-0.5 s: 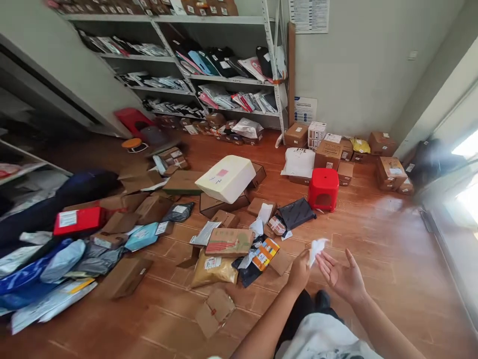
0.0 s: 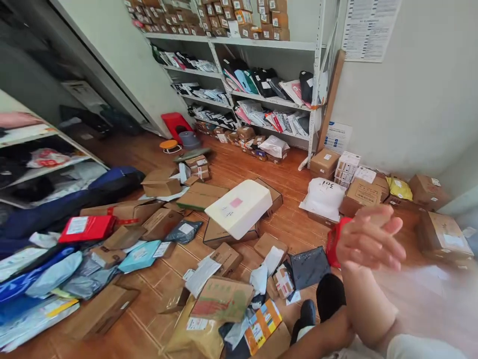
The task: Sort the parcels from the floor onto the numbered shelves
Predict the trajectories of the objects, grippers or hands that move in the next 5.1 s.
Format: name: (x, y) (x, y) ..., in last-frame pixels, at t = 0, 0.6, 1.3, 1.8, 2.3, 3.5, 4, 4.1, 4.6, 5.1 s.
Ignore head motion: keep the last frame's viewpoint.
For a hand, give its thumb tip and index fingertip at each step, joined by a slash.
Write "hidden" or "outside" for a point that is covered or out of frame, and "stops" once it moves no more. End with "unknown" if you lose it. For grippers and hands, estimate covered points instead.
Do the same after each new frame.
white wipe: (330, 262) (304, 157) (272, 123) (268, 100) (258, 107) hidden (270, 100) (271, 95) (279, 81) (275, 75)
gray mailer bag 3009: (275, 87) (275, 87) (275, 87) (275, 87) (267, 88) (281, 82) stops
white mailer bag 3020: (291, 91) (291, 91) (291, 91) (274, 75) (271, 85) stops
right hand: (388, 227)/(370, 221) (310, 153)/(304, 150) (270, 121)/(271, 122) (273, 88)/(275, 91) (260, 87)/(263, 86) (272, 74)/(277, 76) (276, 74)/(280, 78) stops

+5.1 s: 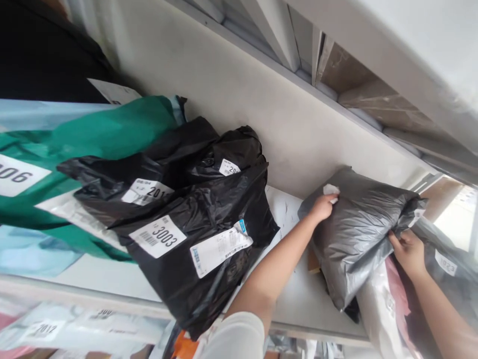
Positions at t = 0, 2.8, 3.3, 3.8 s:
gray mailer bag 3009: (360, 229) (257, 233) stops
flat cardboard box 3014: (314, 261) (394, 262) (416, 250) (435, 287)
right hand: (388, 230)/(402, 250) (473, 289)/(466, 277) outside outside

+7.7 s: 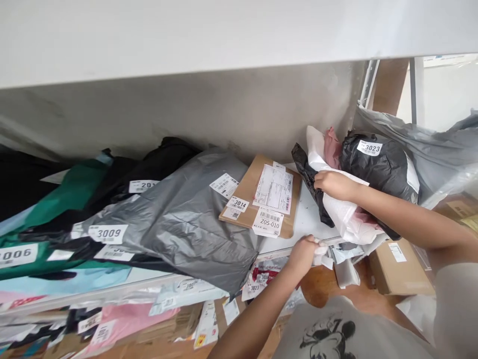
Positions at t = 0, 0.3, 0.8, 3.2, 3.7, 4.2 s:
white wipe: (320, 253) (275, 242) (264, 257) hidden hidden (314, 256)
small black mailer bag 3019: (310, 182) (305, 185) (266, 214) (294, 189) (289, 184) (281, 181)
white mailer bag 3020: (338, 199) (330, 203) (330, 203) (356, 223) (351, 216) (330, 222)
left hand: (314, 251)/(321, 252) (278, 247)/(281, 242) (263, 266)/(265, 258) (327, 190)/(336, 179) (322, 190)/(334, 180) (307, 200)/(315, 185)
right hand: (321, 186)/(319, 194) (301, 179)/(296, 182) (306, 254)/(293, 252) (320, 272)/(321, 274) unknown

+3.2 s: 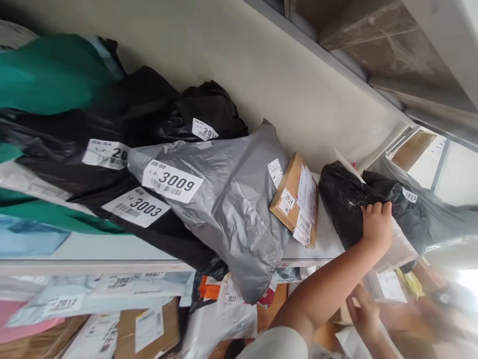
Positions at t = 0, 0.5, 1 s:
small black mailer bag 3019: (345, 201) (344, 196) (346, 191)
white mailer bag 3020: (394, 247) (390, 240) (372, 240)
left hand: (384, 213)/(389, 207) (378, 212)/(386, 207) (361, 215)/(373, 206)

